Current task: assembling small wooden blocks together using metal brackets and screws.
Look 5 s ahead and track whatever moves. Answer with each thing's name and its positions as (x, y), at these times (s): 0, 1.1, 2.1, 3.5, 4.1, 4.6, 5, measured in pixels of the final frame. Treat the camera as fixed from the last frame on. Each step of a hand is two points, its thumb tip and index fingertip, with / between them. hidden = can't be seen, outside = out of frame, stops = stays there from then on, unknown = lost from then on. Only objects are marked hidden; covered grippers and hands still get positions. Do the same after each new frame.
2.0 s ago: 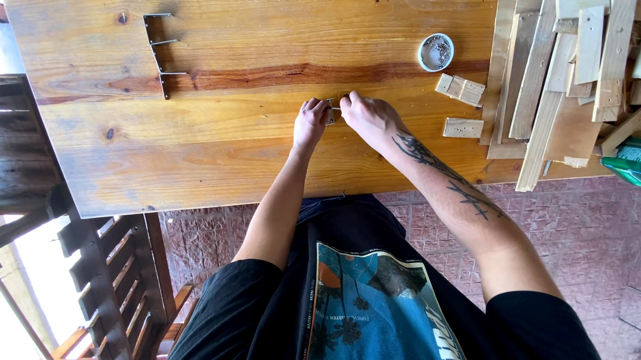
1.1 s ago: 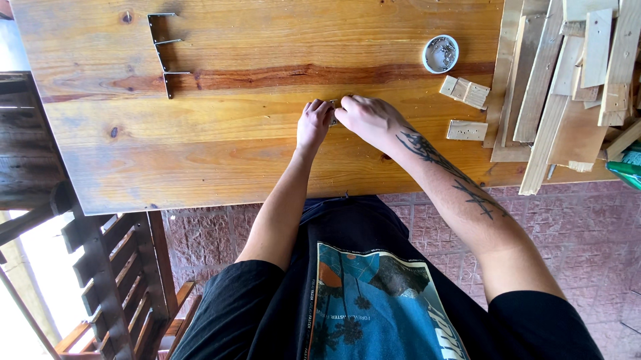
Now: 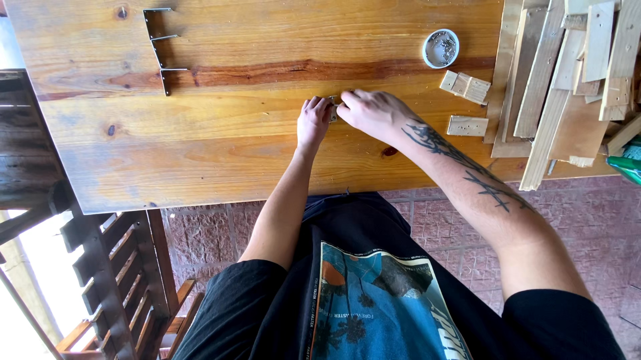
screwdriver with black and green handle: (342, 103) (340, 103) (338, 99) (403, 125) (407, 136) stops
metal L-bracket: (333, 110) (331, 110) (331, 109) (326, 113) (344, 137) (343, 142) (323, 139)
small wooden block: (332, 112) (331, 112) (331, 112) (325, 121) (335, 150) (334, 156) (316, 152)
pale rectangular wooden block with holes: (468, 126) (468, 126) (468, 126) (468, 126) (468, 126) (456, 130) (348, 114)
left hand: (331, 108)/(331, 102) (330, 108)/(331, 103) (329, 108)/(329, 103) (327, 116)/(328, 112) (341, 144)/(338, 134) (343, 147)/(340, 138) (322, 145)/(319, 136)
right hand: (354, 113)/(351, 111) (352, 114)/(349, 110) (355, 102)/(351, 99) (405, 147)/(411, 148) (452, 138)/(461, 133) (460, 141)/(468, 123) (353, 125)/(354, 105)

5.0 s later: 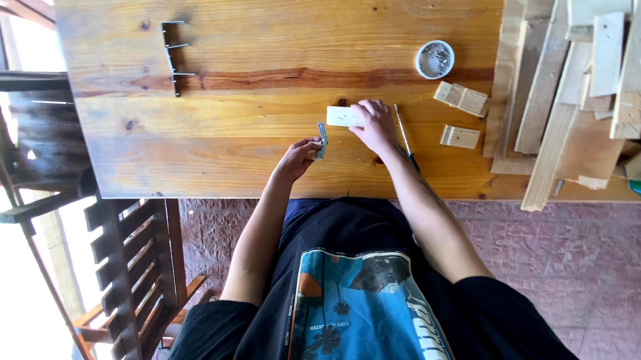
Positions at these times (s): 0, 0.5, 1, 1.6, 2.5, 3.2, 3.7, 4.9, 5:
metal L-bracket: (322, 140) (312, 151) (321, 121) (320, 113) stops
small wooden block: (316, 153) (301, 160) (311, 124) (309, 108) (314, 106) (313, 108) (309, 105) stops
pale rectangular wooden block with holes: (346, 116) (323, 107) (323, 107) (324, 107) stops
left hand: (321, 146)/(320, 138) (310, 150)/(306, 141) (317, 120)/(316, 113) (315, 131)/(309, 92) (316, 123)/(311, 97) (316, 120)/(313, 97) (313, 129)/(298, 109) (322, 134)/(325, 114) (322, 134)/(325, 113)
right hand: (351, 127)/(352, 107) (317, 146)/(315, 133) (324, 122)/(327, 121) (325, 117)/(329, 114) (328, 120)/(330, 113) (329, 121)/(328, 114) (329, 120)/(330, 114) (436, 65)/(432, 65) (431, 61)/(423, 61)

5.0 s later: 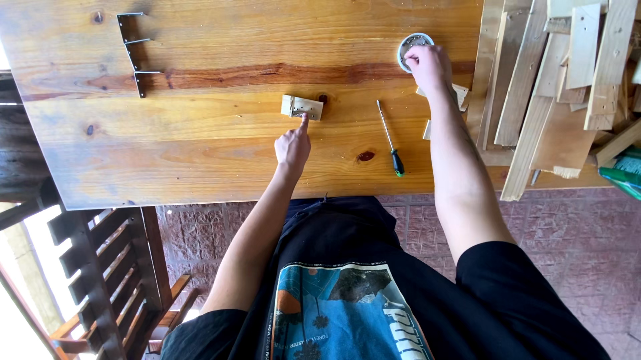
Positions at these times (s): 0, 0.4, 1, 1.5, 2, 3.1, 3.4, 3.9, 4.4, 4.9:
small screw: hidden hidden hidden hidden (342, 106) (315, 117) (316, 116) (316, 118) (318, 114) (319, 113)
left hand: (303, 133)/(305, 112) (306, 134)/(307, 111) (307, 136)/(308, 111) (307, 135)/(310, 111) (305, 135)/(310, 113) (308, 137)/(311, 113) (309, 135)/(309, 114) (311, 136)/(309, 115) (316, 123)/(319, 113) (320, 120)/(321, 113)
right hand: (412, 57)/(404, 57) (408, 51)/(405, 56) (414, 48)/(412, 44) (411, 52)/(409, 42) (343, 104)/(341, 101) (316, 117)/(318, 113) (320, 116)/(320, 112) (320, 118)/(319, 116) stops

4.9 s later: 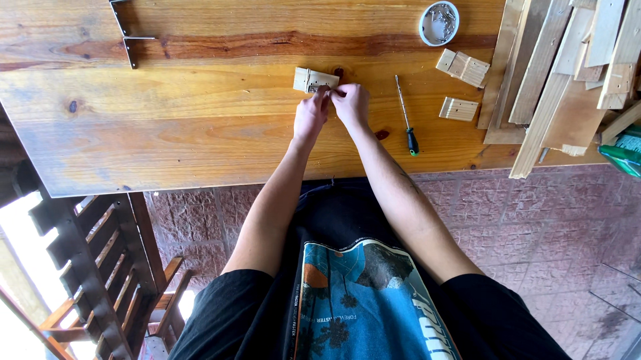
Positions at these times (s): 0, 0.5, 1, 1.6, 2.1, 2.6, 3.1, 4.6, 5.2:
screwdriver with black and green handle: (406, 116) (407, 117) (376, 114) (370, 115) (368, 109) (349, 97) (342, 97) (346, 96) (350, 95)
right hand: (331, 92)/(330, 99) (399, 130)/(422, 125) (385, 128)/(391, 119) (383, 122)/(376, 118) (381, 115)/(372, 111) (363, 104)/(361, 104) (355, 110)/(355, 112) (358, 106)/(359, 106) (356, 100)/(359, 100)

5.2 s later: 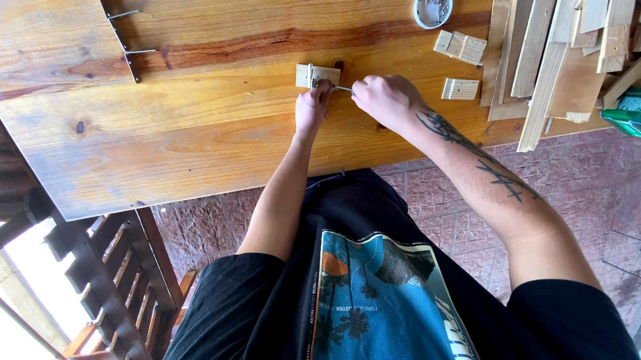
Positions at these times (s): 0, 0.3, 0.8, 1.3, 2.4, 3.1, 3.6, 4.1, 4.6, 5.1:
right hand: (359, 94)/(362, 94) (358, 93)/(360, 91) (357, 93)/(362, 97) (359, 88)/(368, 95) (349, 97)/(357, 99) (358, 84)/(375, 98) (363, 100)/(362, 99) (355, 96)/(356, 98) (363, 93)/(366, 95) (357, 88)/(361, 94)

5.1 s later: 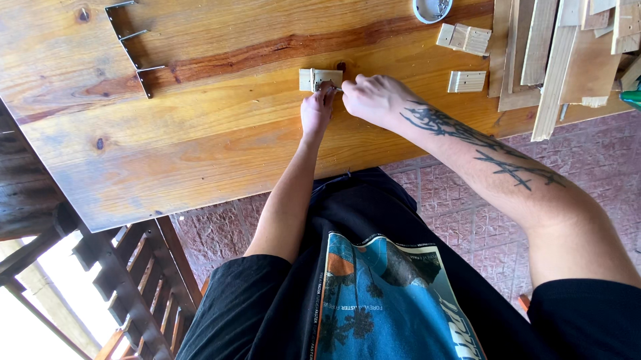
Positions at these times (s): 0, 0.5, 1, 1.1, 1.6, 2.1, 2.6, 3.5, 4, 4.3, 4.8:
screwdriver with black and green handle: (343, 90) (345, 88) (343, 90) (343, 90) (348, 86) (378, 91) (416, 101) stops
small wooden block: (306, 80) (307, 79) (307, 79) (307, 78) (307, 77) (307, 79) (316, 79) (317, 77) (317, 77) (317, 77) (322, 74)
pale rectangular wooden block with holes: (327, 79) (328, 78) (327, 79) (327, 78) (328, 76) (326, 80) (331, 91) stops
left hand: (335, 88)/(336, 90) (336, 87)/(337, 86) (336, 88)/(336, 91) (337, 88)/(336, 91) (337, 86)/(337, 86) (334, 89)/(334, 90) (325, 111)/(331, 94) (323, 121)/(320, 108) (322, 120)/(317, 107) (327, 107)/(317, 92) (325, 100)/(318, 88)
right hand: (359, 91)/(363, 97) (362, 89)/(363, 96) (358, 96)/(365, 104) (358, 94)/(365, 106) (369, 87)/(370, 95) (383, 98)/(394, 109) (418, 116)/(426, 115) outside/(432, 3) outside outside (426, 6)/(428, 5)

